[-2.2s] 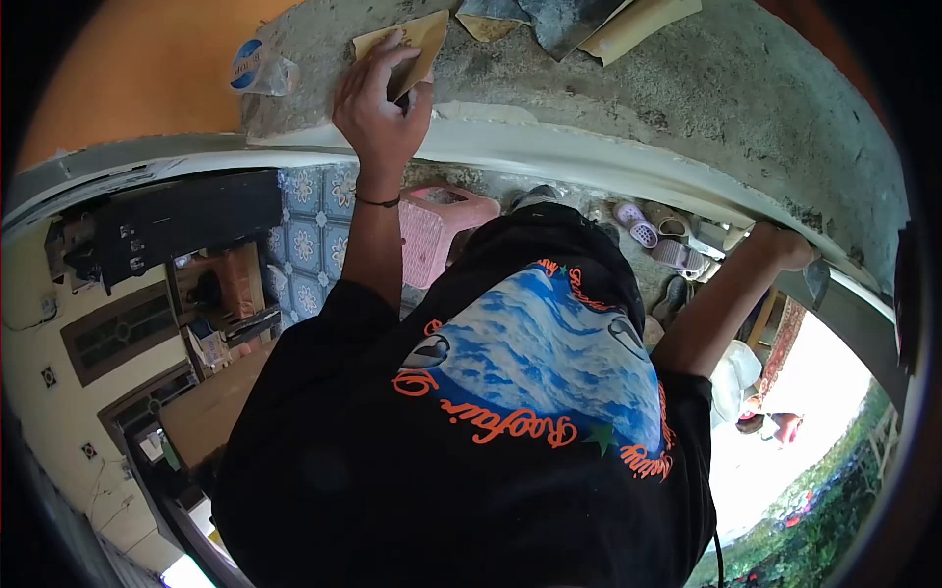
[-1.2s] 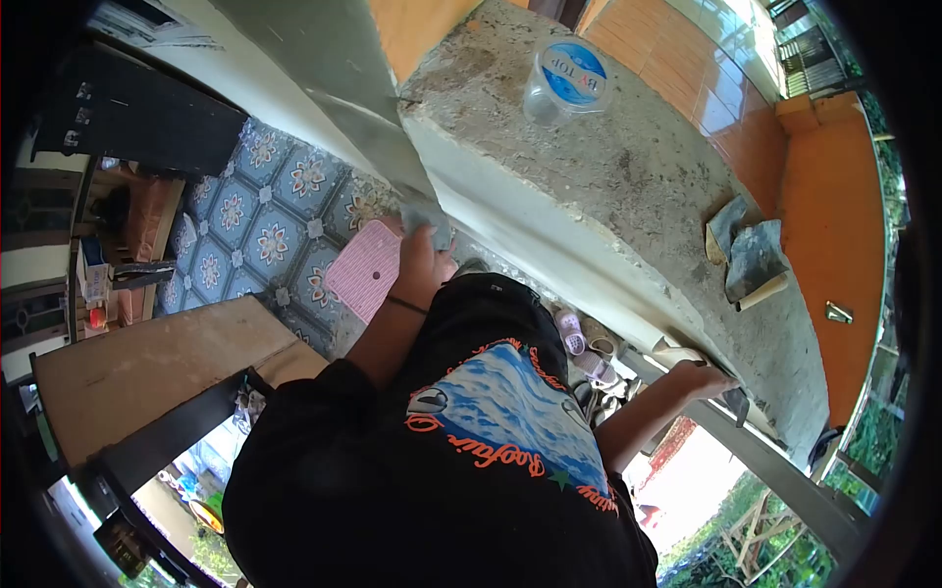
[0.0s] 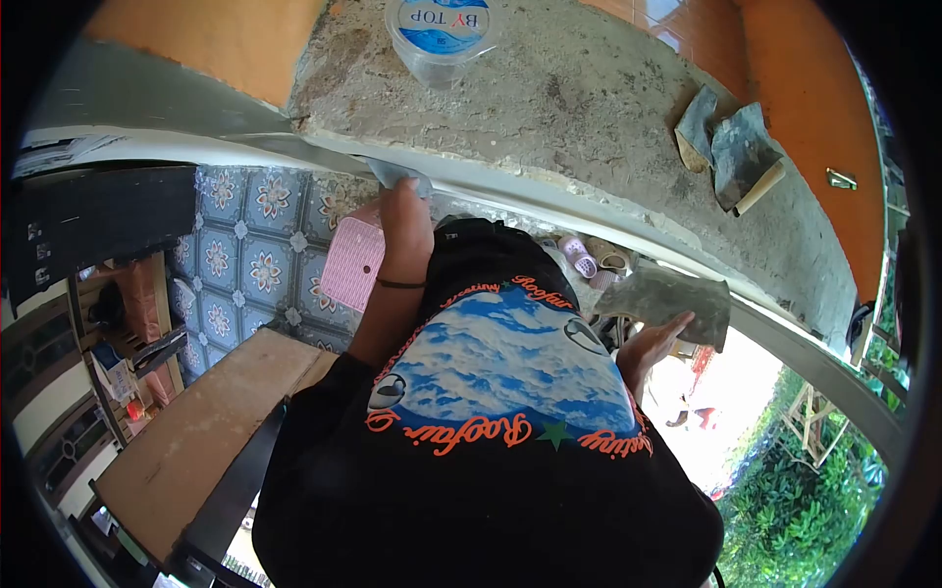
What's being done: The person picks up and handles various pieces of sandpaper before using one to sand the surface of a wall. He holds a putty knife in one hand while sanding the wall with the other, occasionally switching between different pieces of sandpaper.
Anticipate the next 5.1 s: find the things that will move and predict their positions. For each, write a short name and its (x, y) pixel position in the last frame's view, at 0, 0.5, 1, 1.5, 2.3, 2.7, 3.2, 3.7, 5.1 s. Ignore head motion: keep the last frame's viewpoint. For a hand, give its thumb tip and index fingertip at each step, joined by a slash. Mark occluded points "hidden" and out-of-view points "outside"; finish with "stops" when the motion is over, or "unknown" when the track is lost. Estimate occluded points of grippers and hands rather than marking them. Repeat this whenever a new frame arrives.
small tan-backed 500-grit sandpaper: (399, 175) (446, 188) (361, 166) (382, 168) (336, 159) (377, 169) (374, 170) (415, 177) (424, 189)
large gray sandpaper sheet: (670, 301) (698, 299) (700, 300) (709, 301) (718, 288) (711, 286) (707, 282) (663, 260) (613, 230)
left hand: (412, 179)/(403, 162) (449, 176)/(441, 155) (400, 175)/(367, 151) (406, 179)/(357, 154) (370, 167)/(322, 147) (401, 179)/(347, 147) (401, 169)/(349, 136) (436, 178)/(384, 134) (443, 178)/(393, 130)
right hand: (662, 327)/(691, 313) (681, 316)/(711, 307) (687, 316)/(720, 303) (700, 314)/(729, 302) (697, 288)/(729, 283) (702, 284)/(727, 284) (717, 278)/(722, 277) (700, 258)/(689, 235) (657, 239)/(639, 213)

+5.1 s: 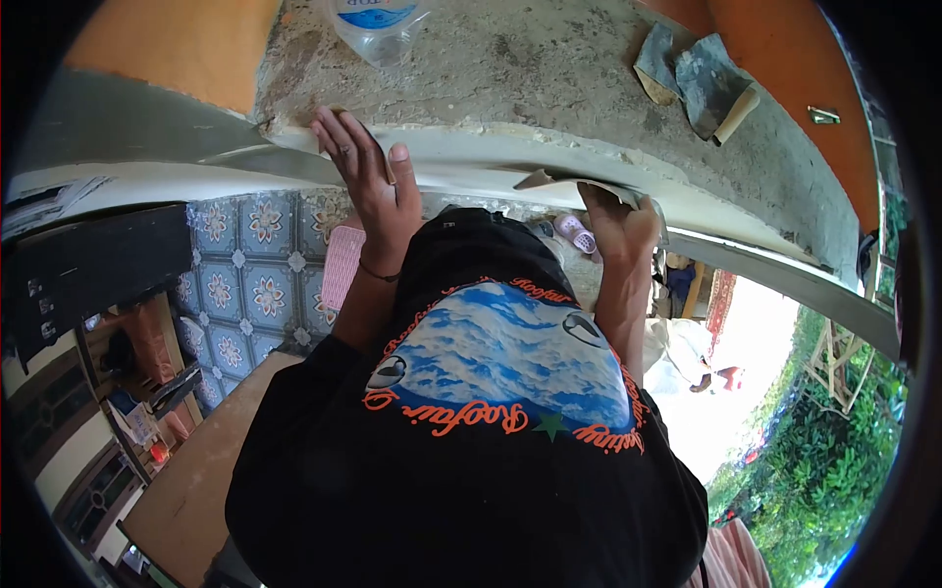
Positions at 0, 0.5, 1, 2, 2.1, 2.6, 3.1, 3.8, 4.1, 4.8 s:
small tan-backed 500-grit sandpaper: (380, 153) (387, 153) (384, 151) (518, 38) stops
large gray sandpaper sheet: (596, 185) (593, 190) (656, 210) (682, 152) (691, 164) (605, 159) (586, 154) (702, 86) (710, 76) (768, 77)
creased dark sandpaper with curled tan edge: (715, 88) (715, 88) (715, 88) (715, 88) (715, 88) (715, 88) (718, 84) (792, 165) (782, 169) (620, 110)
left hand: (405, 149)/(349, 112) (408, 142)/(345, 109) (400, 151)/(347, 111) (530, 132)/(522, 83) (543, 176)/(540, 117) (516, 158)/(520, 141) (495, 160)/(499, 143) (564, 62)/(554, 31) (636, 36)/outside (599, 59)/(593, 59)
right hand: (643, 186)/(619, 163) (643, 187)/(620, 164) (699, 223)/(680, 195) (738, 181)/(698, 148) (727, 162)/(682, 131) (730, 142)/(749, 120) (723, 123)/(729, 130) (771, 209)/(769, 194) (775, 226)/(772, 212) (796, 257)/(798, 235)

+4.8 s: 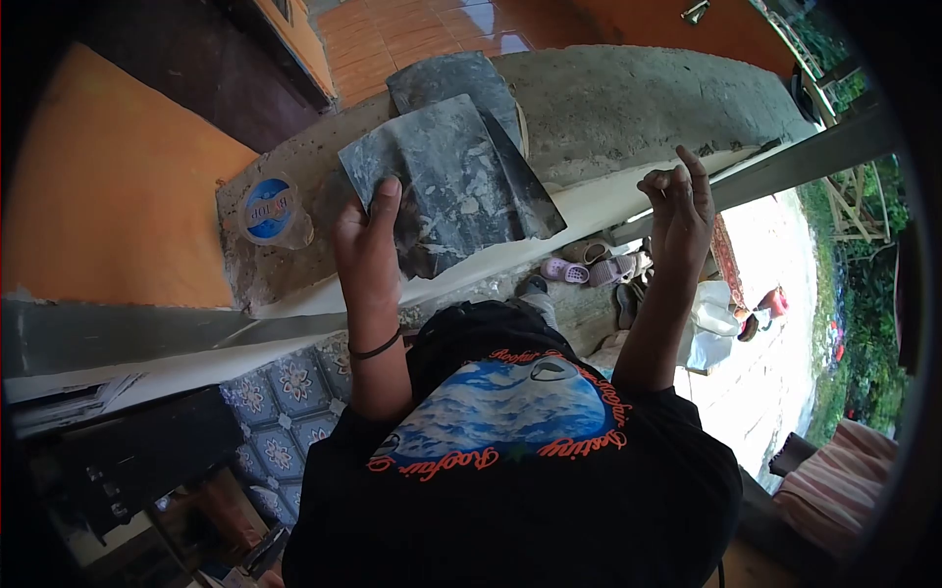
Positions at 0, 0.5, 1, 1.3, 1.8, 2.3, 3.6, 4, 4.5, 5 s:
small tan-backed 500-grit sandpaper: (344, 203) (344, 203) (344, 203) (344, 203) (344, 203) (344, 203) (429, 244) (525, 139) (543, 157) (532, 224)
creased dark sandpaper with curled tan edge: (449, 184) (450, 228) (470, 232) (467, 229) (544, 224) (525, 234) (493, 276) (545, 203) (519, 237) (478, 274)
left hand: (386, 176)/(397, 169) (404, 192)/(435, 189) (410, 184)/(435, 184) (384, 188)/(400, 183) (426, 221)/(393, 169) (481, 223)/(471, 252) (387, 216)/(372, 180) (416, 234)/(398, 197) (487, 266)/(477, 229) (448, 278)/(441, 233)
right hand: (684, 171)/(677, 149) (579, 183)/(540, 163) (566, 243)/(517, 220) (561, 227)/(546, 195) (592, 230)/(566, 187) (623, 251)/(562, 186) (539, 285)/(520, 182) (579, 204)/(553, 182) (614, 218)/(556, 182) (568, 313)/(543, 236)

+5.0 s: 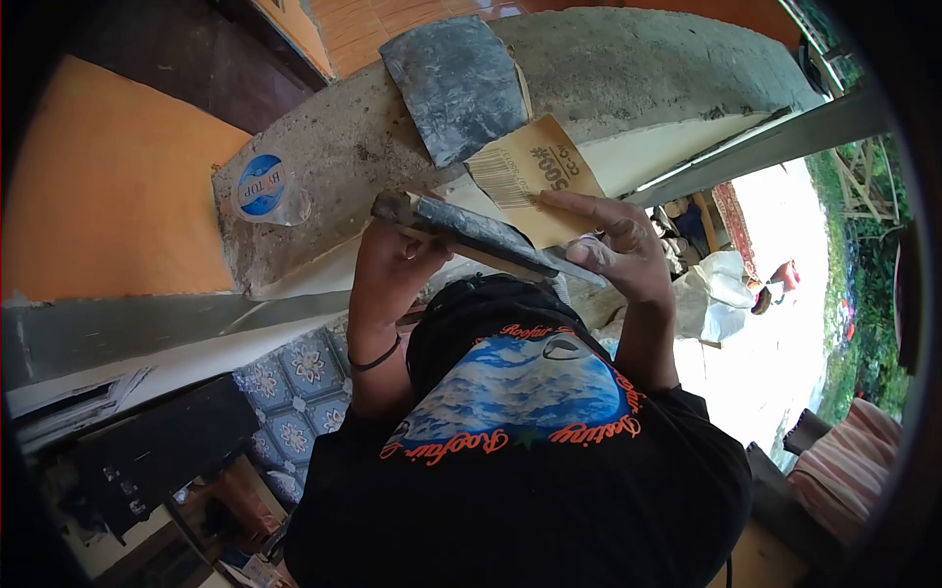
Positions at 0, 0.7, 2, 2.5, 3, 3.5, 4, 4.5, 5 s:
small tan-backed 500-grit sandpaper: (536, 179) (664, 145) (705, 145) (702, 144) (730, 141) (720, 136) (725, 136) (722, 130) (736, 128)
creased dark sandpaper with curled tan edge: (478, 235) (576, 185) (586, 134) (585, 133) (581, 134) (585, 133) (576, 135) (579, 135) (590, 134)
left hand: (450, 244)/(441, 197) (552, 161)/(544, 146) (595, 105)/(541, 101) (594, 107)/(540, 103) (585, 103)/(540, 105) (592, 100)/(547, 111) (581, 105)/(534, 112) (584, 104)/(540, 110) (596, 103)/(549, 103)
right hand: (579, 276)/(549, 195) (675, 166)/(697, 141) (705, 154)/(688, 147) (701, 136)/(682, 142) (723, 136)/(721, 134) (702, 138)/(711, 126) (713, 137)/(723, 130) (716, 129)/(725, 125) (733, 125)/(734, 122)

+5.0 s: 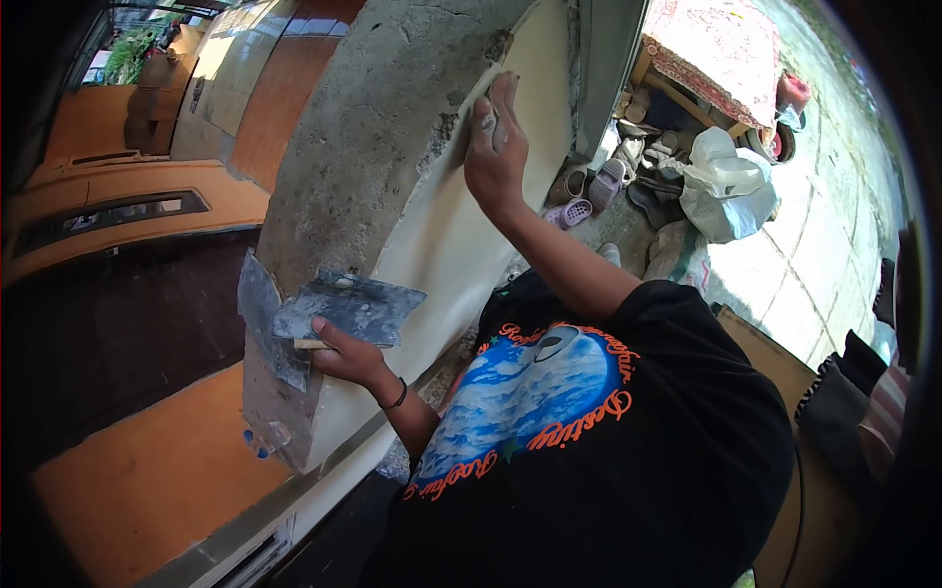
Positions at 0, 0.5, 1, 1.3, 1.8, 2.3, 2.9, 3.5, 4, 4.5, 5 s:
small tan-backed 500-grit sandpaper: (492, 100) (510, 81) (553, 45) (558, 41) (537, 61) (560, 21) (559, 15) (531, 73) (559, 70) (549, 86) (560, 95)
right hand: (480, 104)/(499, 78) (494, 80)/(515, 65) (549, 39)/(549, 44) (549, 40)/(551, 37) (525, 53)/(536, 41) (548, 19)/(551, 19) (545, 16)/(545, 14) (515, 76)/(534, 64) (552, 67)/(540, 72) (557, 81)/(548, 79) (554, 96)/(543, 107)

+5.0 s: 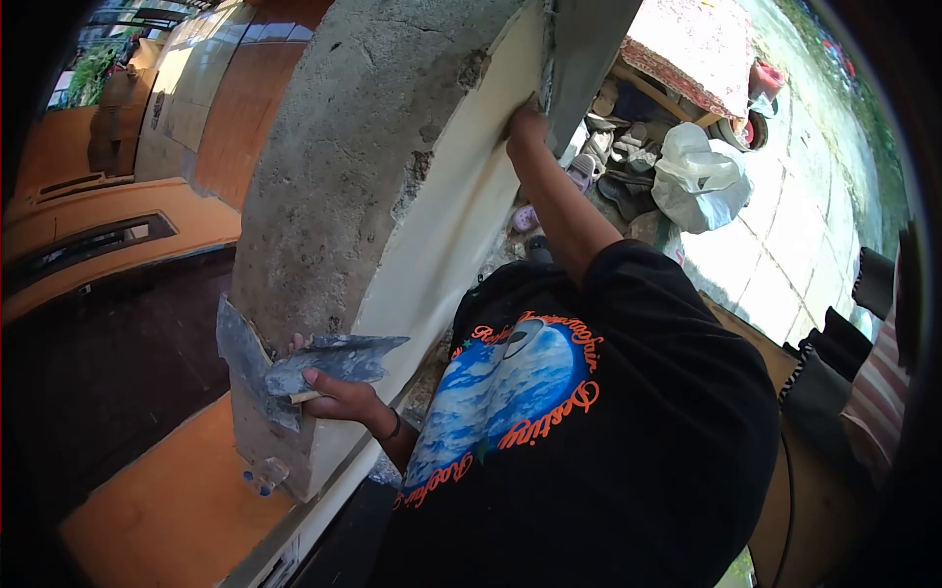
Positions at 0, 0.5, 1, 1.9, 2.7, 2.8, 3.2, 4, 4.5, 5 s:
small tan-backed 500-grit sandpaper: (531, 103) (520, 86) (522, 73) (429, 220) (380, 333) (404, 294) (396, 296) (381, 315) (364, 336) (384, 290)
creased dark sandpaper with curled tan edge: (334, 363) (334, 363) (330, 361) (334, 468) (324, 452) stops
left hand: (305, 377)/(287, 362) (300, 370)/(291, 347) (299, 372)/(289, 349) (313, 482)/(296, 443) (319, 460)/(294, 438) (319, 461)/(293, 440) (318, 462)/(292, 439) stops
right hand: (525, 105)/(514, 116) (518, 85)/(503, 78) (506, 73)/(496, 78) (415, 227)/(442, 177) (365, 347)/(382, 307) (385, 306)/(394, 270) (376, 315)/(383, 282) (370, 332)/(378, 293) (360, 343)/(367, 309) (379, 307)/(385, 268)

